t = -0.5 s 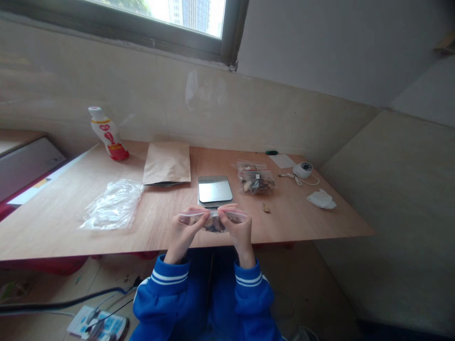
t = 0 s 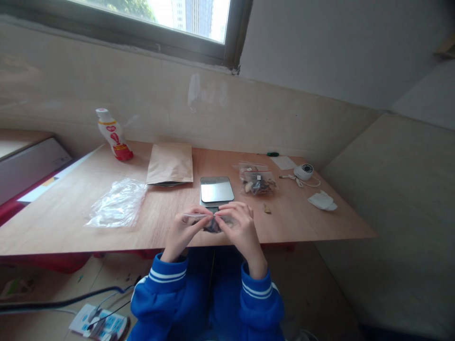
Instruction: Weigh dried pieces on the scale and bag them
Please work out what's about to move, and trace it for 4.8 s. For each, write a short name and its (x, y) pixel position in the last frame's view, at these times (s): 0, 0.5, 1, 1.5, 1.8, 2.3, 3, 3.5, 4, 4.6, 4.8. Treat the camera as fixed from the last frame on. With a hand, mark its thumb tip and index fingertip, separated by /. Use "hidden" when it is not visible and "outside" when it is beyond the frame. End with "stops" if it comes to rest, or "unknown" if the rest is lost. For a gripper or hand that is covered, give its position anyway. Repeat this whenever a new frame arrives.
filled clear zip bag: (213, 224) (214, 226) (205, 211) (260, 182) stops
brown paper pouch: (171, 164) (171, 164) (171, 164) (171, 164) (171, 164) (171, 164) (169, 168) (169, 171) stops
tan dried slice: (267, 209) (267, 209) (267, 209) (267, 209) (267, 209) (263, 211) (220, 187) stops
left hand: (210, 217)/(211, 217) (210, 219)/(211, 219) (190, 205)/(193, 202) (174, 206)/(182, 203) (163, 206)/(171, 205) (163, 192)/(166, 182) (161, 180)/(162, 176) (155, 184)/(160, 181) stops
right hand: (219, 216)/(219, 215) (218, 216)/(216, 222) (220, 217)/(226, 199) (270, 182)/(270, 185) (267, 202)/(272, 200) (261, 210)/(260, 209) (185, 203)/(174, 195) unknown

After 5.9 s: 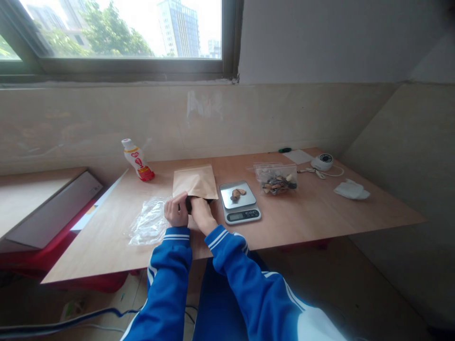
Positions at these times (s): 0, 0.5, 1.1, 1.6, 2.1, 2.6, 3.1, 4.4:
thin dried strip: hidden hidden hidden hidden hidden hidden (194, 208) (232, 188)
right hand: (191, 203)/(187, 205) (240, 199)/(238, 192) (202, 221)/(190, 217) unknown

